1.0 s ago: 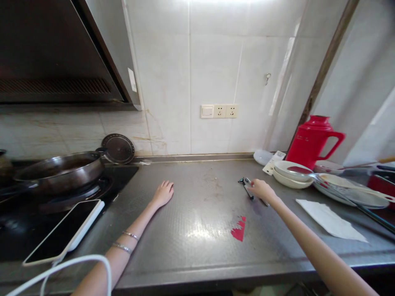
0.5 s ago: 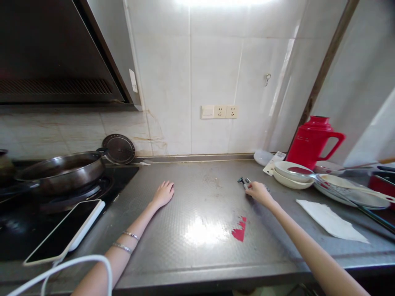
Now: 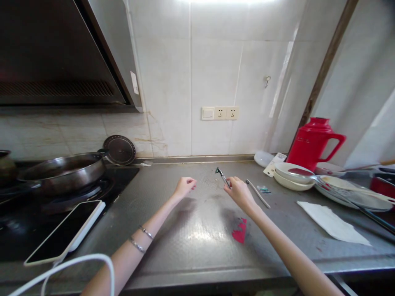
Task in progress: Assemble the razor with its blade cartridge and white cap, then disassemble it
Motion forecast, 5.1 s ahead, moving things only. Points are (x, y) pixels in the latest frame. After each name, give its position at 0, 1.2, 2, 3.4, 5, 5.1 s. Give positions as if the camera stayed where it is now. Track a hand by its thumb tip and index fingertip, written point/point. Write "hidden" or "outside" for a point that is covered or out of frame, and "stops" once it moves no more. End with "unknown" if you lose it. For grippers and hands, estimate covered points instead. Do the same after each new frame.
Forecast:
black and silver razor handle: (226, 181) (189, 195) (189, 192) stops
white toothbrush: (259, 193) (259, 193) (255, 191) (201, 191) (204, 192) (204, 192)
black razor blade head: (217, 170) (188, 181) stops
left hand: (195, 181)/(197, 185) (190, 188)/(188, 192) (192, 186)/(188, 192) (194, 195)/(190, 195) (183, 182)/(182, 188) (183, 183)/(182, 188)
right hand: (227, 185)/(226, 183) (240, 190)/(240, 189) (263, 199)/(268, 203) (202, 200)/(205, 203) unknown

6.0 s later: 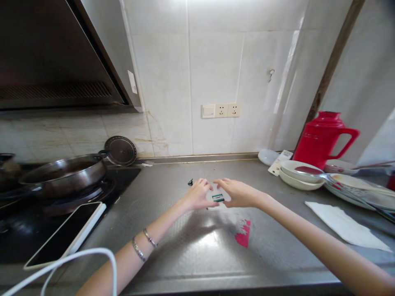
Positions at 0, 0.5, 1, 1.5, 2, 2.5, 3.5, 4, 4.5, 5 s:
black and silver razor handle: (192, 193) (192, 193) (192, 193) (192, 193) (192, 193) (192, 193) (192, 193) (192, 193) (192, 190) (195, 181)
teal blade cartridge in clear case: (218, 197) (210, 190) stops
black razor blade head: (190, 182) (190, 182) (190, 182) (190, 182) (190, 182) (190, 182) (190, 182) (190, 182) (189, 182) (194, 171)
left hand: (219, 206)/(214, 191) (211, 195)/(208, 189) (210, 195)/(207, 189) (190, 183)/(189, 177) (176, 186)/(175, 182) (176, 186)/(175, 182) (176, 186)/(175, 182) (192, 190)/(189, 193) (193, 194)/(191, 196) (194, 187)/(193, 192)
right hand: (227, 203)/(213, 184) (229, 195)/(222, 178) (233, 197)/(223, 181) (233, 185)/(232, 176) (234, 185)/(233, 181) (235, 185)/(233, 181) (235, 185)/(233, 181) (235, 185)/(233, 181) (235, 185)/(233, 182) (226, 177)/(223, 174)

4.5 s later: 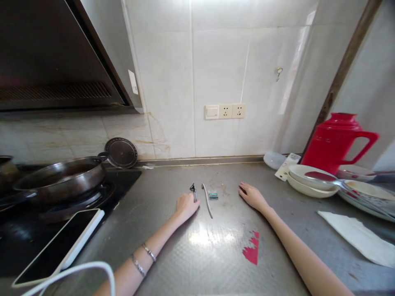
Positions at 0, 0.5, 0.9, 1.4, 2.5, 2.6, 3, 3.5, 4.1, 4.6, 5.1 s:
black and silver razor handle: (195, 196) (198, 187) (204, 189) (213, 199) (215, 203) (216, 202) (218, 199) (218, 193) (213, 186) (202, 177) (199, 177)
white toothbrush: (207, 201) (207, 201) (207, 201) (207, 201) (207, 201) (207, 201) (207, 201) (207, 201) (207, 201) (207, 201) (205, 191)
black razor blade head: (192, 187) (197, 176) (206, 176) (209, 180) (207, 188) (204, 188) (190, 189) (192, 193) stops
left hand: (196, 201)/(194, 203) (197, 194)/(196, 199) (203, 198)/(203, 203) (195, 178)/(200, 183) (204, 178)/(213, 181) (199, 177)/(209, 180) (187, 175)/(196, 181) (201, 176)/(203, 179) (217, 193)/(216, 187) (207, 181)/(205, 179) (204, 179)/(203, 178)
right hand: (240, 191)/(238, 187) (232, 183)/(228, 180) (208, 181)/(201, 184) (211, 183)/(207, 188) (212, 186)/(210, 195) (213, 185)/(211, 192) (215, 183)/(211, 188) (216, 181)/(212, 183) (213, 184)/(213, 180) (215, 186)/(212, 183) (207, 202)/(204, 197)

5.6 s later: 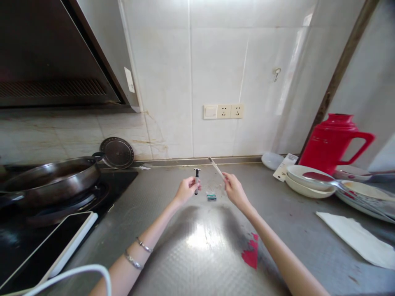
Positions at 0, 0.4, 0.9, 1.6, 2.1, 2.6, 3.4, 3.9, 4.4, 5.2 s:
black and silver razor handle: (197, 181) (195, 191) (196, 196) stops
white toothbrush: (220, 173) (216, 175) (210, 188) (212, 189) (213, 187) (214, 188) (215, 186) (214, 188) (217, 186) (214, 189)
left hand: (201, 184)/(200, 183) (197, 194)/(198, 194) (199, 197)/(201, 197) (200, 199)/(202, 199) (200, 199)/(203, 199) (201, 200)/(202, 201) (201, 199)/(203, 199) stops
right hand: (225, 180)/(220, 174) (228, 182)/(220, 175) (220, 191)/(214, 187) (221, 192)/(216, 187) stops

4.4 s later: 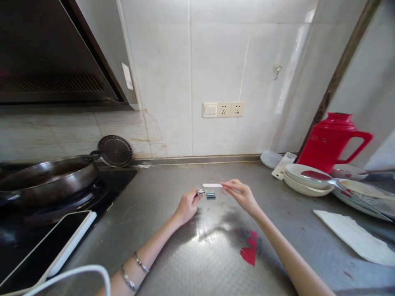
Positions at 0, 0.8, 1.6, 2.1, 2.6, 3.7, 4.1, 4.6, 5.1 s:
black and silver razor handle: (199, 193) (198, 195) (198, 193) (198, 193) (196, 195) (201, 179) (204, 181) (203, 181) (205, 178)
white toothbrush: (218, 186) (216, 189) (216, 187) (219, 187) (214, 190) (219, 178) (211, 179) (209, 182) (212, 178)
left hand: (201, 196)/(203, 197) (200, 196)/(204, 196) (200, 196)/(202, 196) (199, 195)/(202, 195) (200, 196)/(202, 197) (205, 181)/(204, 178) (208, 183)/(206, 181) stops
right hand: (224, 189)/(219, 185) (223, 191)/(217, 187) (224, 190)/(218, 185) (224, 190)/(219, 186) (222, 192)/(216, 188) (220, 183)/(219, 185) (212, 185)/(212, 189) (212, 186)/(209, 194) (212, 187)/(210, 195)

